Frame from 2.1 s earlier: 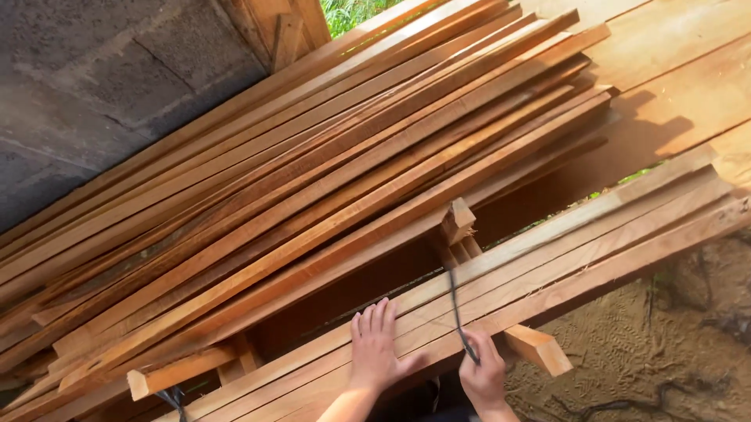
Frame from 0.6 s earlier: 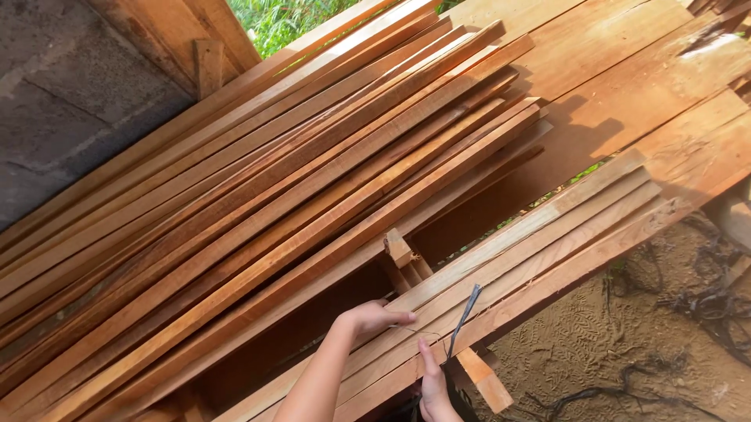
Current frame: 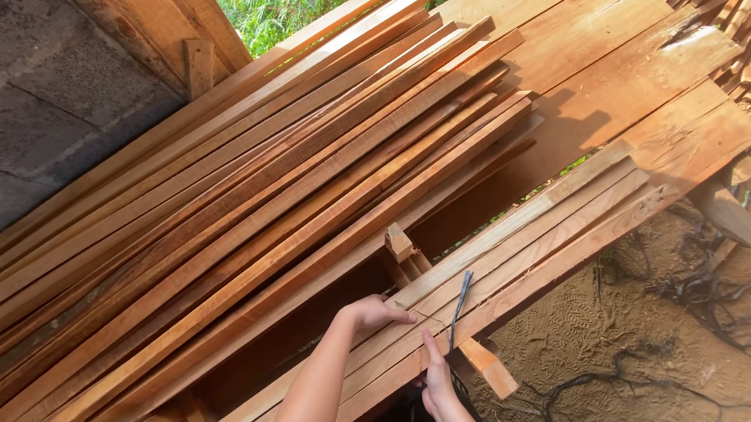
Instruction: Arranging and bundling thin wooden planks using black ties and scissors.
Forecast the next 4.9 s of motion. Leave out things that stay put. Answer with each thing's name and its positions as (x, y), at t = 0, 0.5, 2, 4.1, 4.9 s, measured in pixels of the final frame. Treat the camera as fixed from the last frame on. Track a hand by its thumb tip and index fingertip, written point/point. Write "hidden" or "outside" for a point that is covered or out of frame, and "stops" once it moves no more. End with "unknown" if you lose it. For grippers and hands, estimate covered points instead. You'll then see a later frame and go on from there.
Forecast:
bundle of thin wooden planks: (434, 309) (429, 317) (398, 331) stops
black tie strap: (456, 316) (458, 318) (465, 362) (415, 387) (406, 362)
left hand: (412, 321)/(397, 317) (415, 322)/(383, 298) (407, 378)/(379, 319) (380, 294)/(380, 294) (372, 290)/(375, 301)
right hand: (428, 332)/(411, 348) (428, 332)/(420, 328) (471, 397)/(458, 398) unknown

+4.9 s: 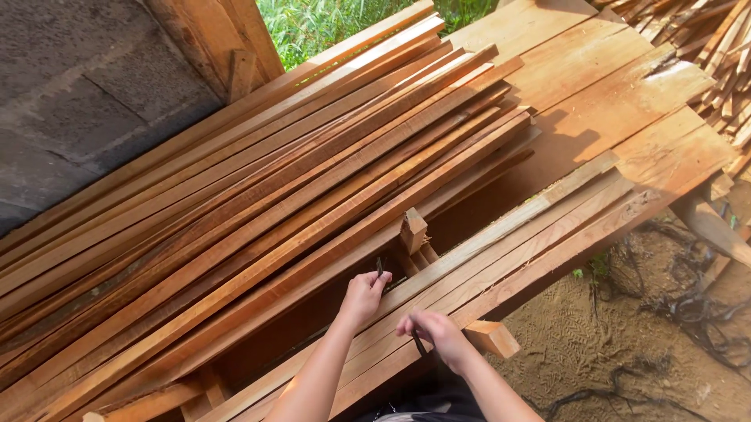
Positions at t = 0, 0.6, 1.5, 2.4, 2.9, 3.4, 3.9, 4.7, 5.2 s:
black tie strap: (417, 340) (374, 261) (388, 295) (373, 296) (382, 305) (378, 296) (386, 300) stops
left hand: (386, 277)/(387, 288) (382, 282)/(380, 290) (381, 292)/(385, 294) (383, 298)/(384, 300) (368, 291)/(376, 293) (365, 278)/(375, 285) (378, 286)/(383, 294) stops
right hand: (418, 312)/(411, 335) (382, 292)/(384, 293) (387, 280)/(384, 291) (392, 301)/(394, 304) (379, 301)/(372, 293) (373, 294)/(370, 291) (388, 314)/(388, 308) (385, 310)/(384, 303) (387, 316)/(386, 316)

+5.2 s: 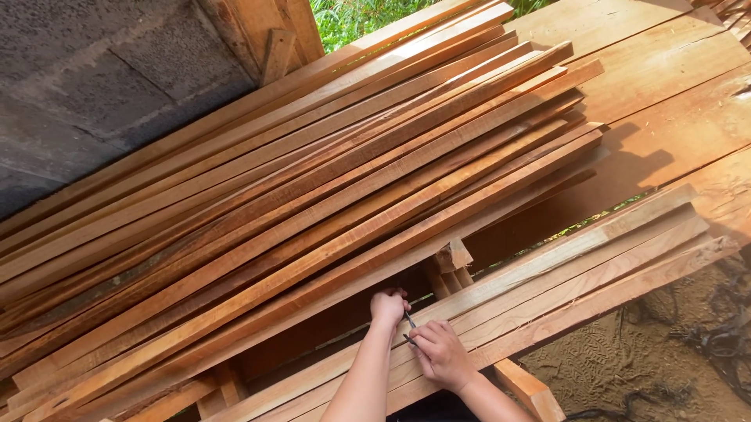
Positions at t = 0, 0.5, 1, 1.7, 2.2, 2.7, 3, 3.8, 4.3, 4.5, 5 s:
black tie strap: (410, 321) (411, 321) (410, 322) (410, 324) (409, 324) (389, 312) (393, 324) (406, 343) (407, 343) (399, 320) (400, 326)
left hand: (396, 293)/(405, 298) (404, 299)/(410, 311) (401, 295)/(409, 302) (394, 293)/(403, 299) (395, 301)/(401, 297) (387, 322)/(392, 326) (389, 317)/(391, 320) (389, 320)/(395, 316) (405, 323)/(406, 315) (402, 318)/(404, 315) (404, 316)/(404, 316)
right hand: (410, 345)/(409, 343) (411, 344)/(409, 339) (406, 339)/(407, 335) (410, 337)/(410, 330) (410, 347)/(409, 347) (411, 314)/(411, 303) (398, 316)/(398, 326) (403, 319)/(403, 330) (406, 315)/(403, 318) (404, 326)/(408, 316) (410, 322)/(411, 323)

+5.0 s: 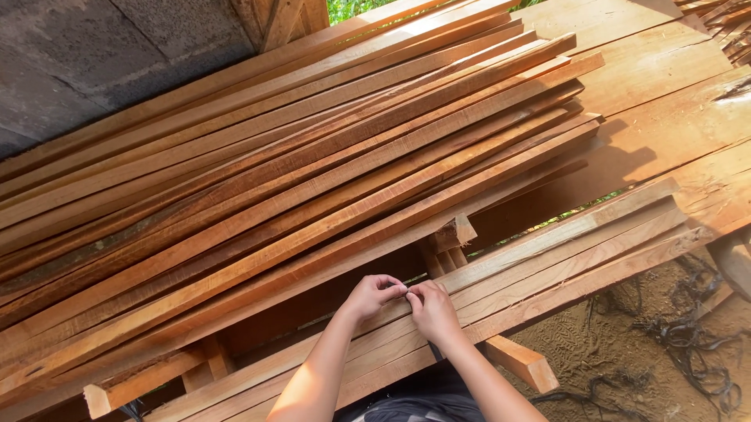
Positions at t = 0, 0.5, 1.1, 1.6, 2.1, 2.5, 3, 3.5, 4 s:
black tie strap: (410, 293) (409, 290) (412, 294) (413, 295) (416, 309) (424, 317) (412, 338) stops
left hand: (403, 290)/(403, 291) (408, 289)/(405, 291) (400, 276)/(396, 281) (398, 270)/(392, 277) (404, 274)/(400, 274) (410, 295)/(410, 294) (366, 318)/(361, 307) (334, 378)/(283, 360) (337, 379)/(289, 354)
right hand: (409, 296)/(410, 297) (405, 302)/(413, 305) (416, 309)/(423, 316) (414, 317)/(422, 327) (406, 276)/(409, 282) (405, 267)/(404, 281) (406, 282)/(414, 265) (405, 314)/(417, 285) (409, 314)/(421, 285)

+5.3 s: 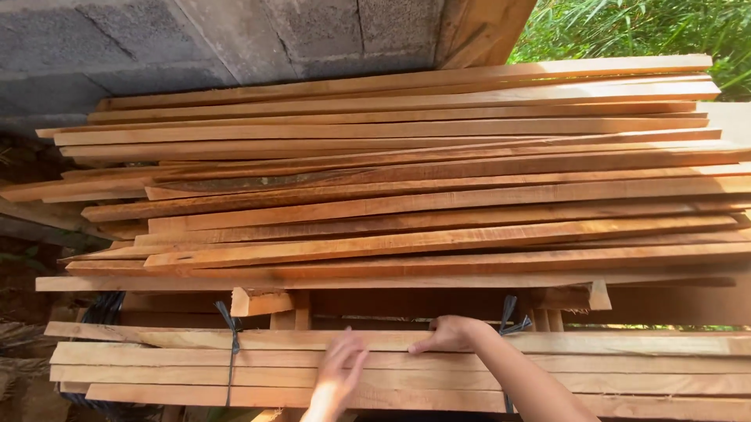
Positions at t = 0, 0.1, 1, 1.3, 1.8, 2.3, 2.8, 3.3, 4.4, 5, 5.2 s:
bundle of thin wooden planks: (405, 370) (403, 370) (396, 376) (392, 388) (443, 370) (504, 365) (502, 366) (453, 372) (356, 371) (360, 371) (368, 369)
black tie strap: (507, 334) (501, 327) (526, 398) outside outside outside outside outside outside outside outside
left hand: (366, 357)/(364, 347) (346, 377)/(351, 376) (382, 421)/(388, 406) outside (528, 364)/(504, 368) (575, 360)/(541, 356) (575, 368)/(539, 363) (548, 389)/(525, 372) (294, 389)/(324, 382) (308, 389)/(325, 379) (306, 387)/(328, 377)
right hand: (411, 352)/(434, 338) (409, 348)/(429, 337) (441, 392)/(443, 358) outside/(440, 375) outside (605, 400)/(560, 378) (603, 397)/(559, 377) outside (298, 380)/(320, 382) (297, 371)/(315, 366) (333, 353)/(349, 357)

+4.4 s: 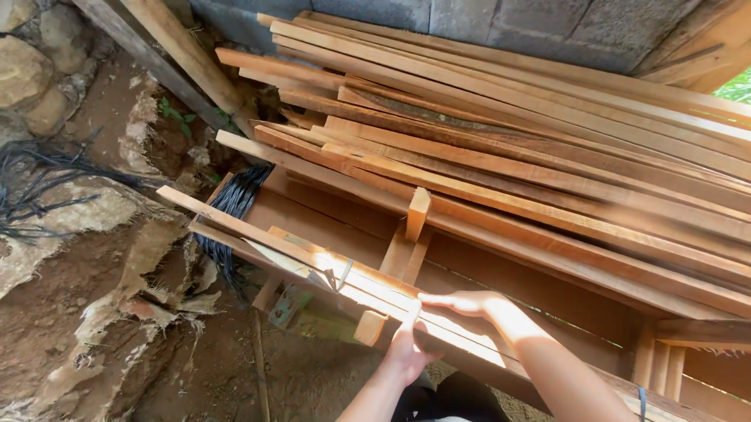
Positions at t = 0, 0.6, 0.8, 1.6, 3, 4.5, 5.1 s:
bundle of thin wooden planks: (440, 331) (443, 332) (449, 334) (421, 338) (567, 363) (623, 385) (506, 338)
black tie strap: (642, 401) (635, 403) (638, 392) hidden (640, 383) (660, 387) (647, 362)
left hand: (412, 307)/(433, 316) (417, 316)/(429, 317) (419, 312)/(430, 317) (455, 331)/(456, 334) (635, 345)/(591, 336) (655, 358)/(594, 345) (465, 334)/(471, 343)
right hand: (424, 300)/(428, 316) (425, 292)/(425, 301) (455, 295)/(455, 310) (492, 330)/(492, 354) (666, 413)/(614, 400) outside/(653, 402) (623, 375)/(615, 363)

